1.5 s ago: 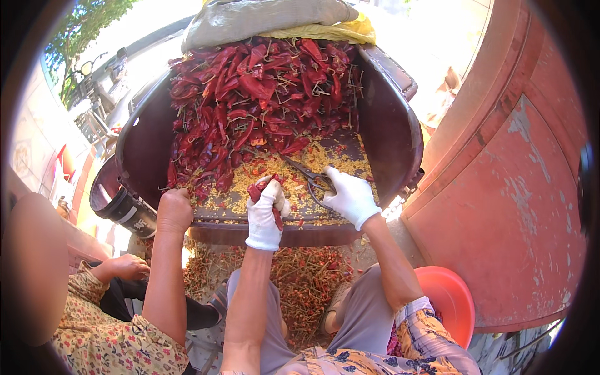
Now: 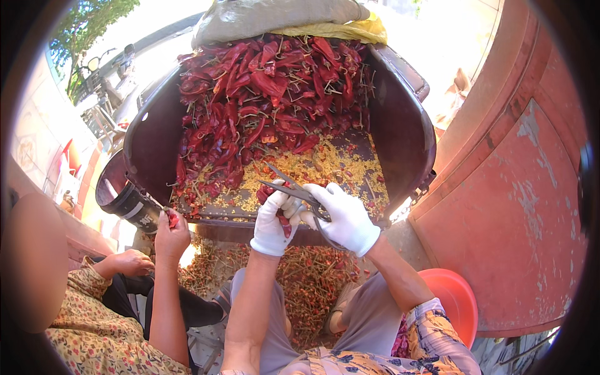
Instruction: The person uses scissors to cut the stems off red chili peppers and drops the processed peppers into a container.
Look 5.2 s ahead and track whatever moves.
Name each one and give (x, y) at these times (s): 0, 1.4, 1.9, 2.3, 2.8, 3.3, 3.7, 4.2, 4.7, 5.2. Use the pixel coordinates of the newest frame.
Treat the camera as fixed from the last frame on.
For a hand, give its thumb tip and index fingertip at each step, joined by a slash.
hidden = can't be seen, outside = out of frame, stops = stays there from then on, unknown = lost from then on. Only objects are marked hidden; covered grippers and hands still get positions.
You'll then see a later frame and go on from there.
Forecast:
dark metal scissors: (307, 196) (352, 164) (352, 164) (352, 164) (352, 164) (352, 164) (348, 162) (349, 164) (334, 154) (305, 190)
bunch of red chili peppers: (273, 199) (263, 192) (270, 193) (275, 191) (285, 186) (281, 191) (267, 184) (267, 185) (267, 187) (262, 191)
slender red chili pepper: (306, 145) (305, 145) (302, 155) (284, 173) (294, 180) hidden hidden hidden hidden hidden
left hand: (280, 190)/(284, 192) (271, 180)/(274, 185) (270, 174)/(281, 169) (279, 176)/(288, 170) (306, 182)/(302, 178) (302, 189)/(301, 188) (280, 177)/(276, 170) (282, 178)/(276, 172) (283, 180)/(282, 176) (283, 187)/(281, 180)
right hand: (307, 219)/(309, 188) (321, 151)/(321, 146) (314, 157)/(312, 149) (302, 187)/(296, 180) (305, 175)/(304, 168) (324, 155)/(318, 156) (344, 174)/(350, 167) (354, 179)/(363, 159) (331, 188)/(329, 160) (309, 208)/(309, 181)

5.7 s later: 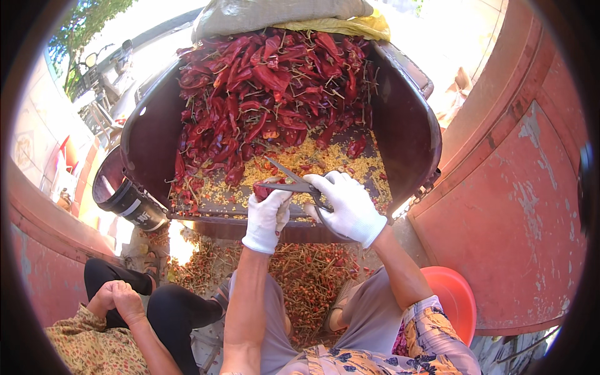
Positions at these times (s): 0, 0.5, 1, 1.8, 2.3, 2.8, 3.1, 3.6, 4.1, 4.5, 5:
dark metal scissors: (308, 187) (313, 193) (306, 196) (345, 167) (352, 167) stops
bunch of red chili peppers: (265, 190) (266, 194) (259, 196) (259, 190) (278, 186) (282, 183) (284, 184) (288, 186) (294, 191) (287, 193) (286, 196)
dark red chili pepper: (356, 147) (356, 147) (356, 147) (356, 147) (354, 149) (333, 153) (310, 196) (310, 208) (311, 213) (303, 223) (300, 229)
left hand: (287, 189)/(285, 184) (290, 193)/(285, 188) (277, 199)/(277, 203) (258, 174)/(264, 177) (279, 176)/(287, 170) (295, 177)/(292, 163) (301, 178)/(296, 165) (305, 178)/(302, 169) (313, 185)/(312, 181) (302, 185)/(305, 182) (294, 186)/(301, 192)
right hand: (312, 208)/(312, 179) (312, 212)/(314, 186) (307, 216)/(306, 191) (348, 177)/(349, 160) (357, 155)/(354, 147) (337, 151)/(336, 150) (312, 176)/(311, 174) (319, 166)/(313, 160) (318, 170)/(317, 170) (318, 170)/(316, 173) (327, 165)/(321, 168)

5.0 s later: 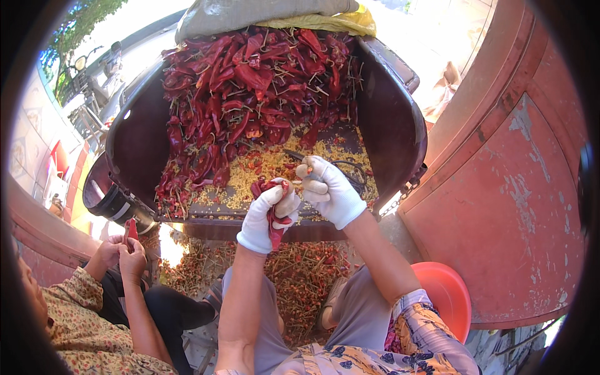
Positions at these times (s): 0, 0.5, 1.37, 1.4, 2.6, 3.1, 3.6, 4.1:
bunch of red chili peppers: (267, 196) (263, 190) (270, 190) (269, 190) (264, 185) (261, 183) (264, 185) (268, 180)
dark red chili pepper: (276, 230) (276, 217) hidden hidden hidden hidden hidden hidden
long red chili pepper: (308, 138) (305, 140) (290, 193) (291, 193) (288, 186) (288, 187) (289, 188) hidden
long-stemmed red chili pepper: hidden hidden hidden hidden hidden hidden (315, 138) (284, 169)
left hand: (274, 186)/(282, 192) (267, 178)/(273, 171) (290, 184)/(289, 180) (289, 185)/(288, 181) (258, 174)/(266, 167) (270, 172)/(270, 174) (277, 172)/(274, 175) (281, 174)/(285, 169)
right hand: (308, 163)/(302, 167) (306, 145)/(302, 132) (294, 174)/(294, 169) (294, 172)/(293, 170) (276, 136)/(293, 131) (274, 137)/(292, 124) (324, 147)/(328, 146) (296, 184)/(298, 178)

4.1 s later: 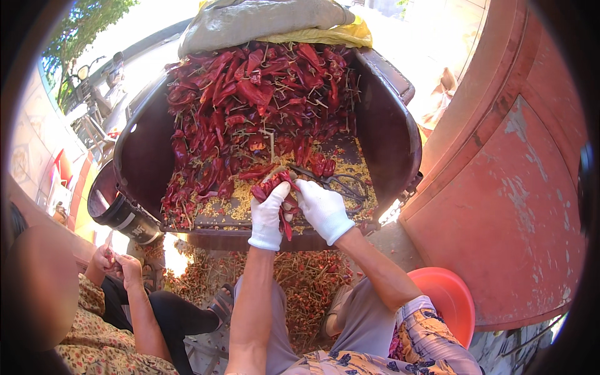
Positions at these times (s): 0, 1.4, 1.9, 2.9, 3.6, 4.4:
bunch of red chili peppers: (271, 191) (291, 208) (262, 200) (278, 196) (285, 199) (287, 209)
long-stemmed red chili pepper: (286, 180) (306, 209) (280, 205) hidden hidden hidden
wrinkled red chili pepper: (324, 168) (324, 168) (324, 168) (297, 180) (294, 194) (301, 204)
left hand: (283, 185)/(287, 180) (304, 212)/(309, 207) (256, 190)/(264, 187) (294, 193)/(289, 188) (307, 196)/(304, 188) (303, 209)/(301, 200)
right hand: (298, 194)/(300, 189) (319, 188)/(307, 182) (326, 222)/(316, 229) (304, 187)/(301, 178) (305, 186)/(305, 181) (338, 161)/(334, 160)

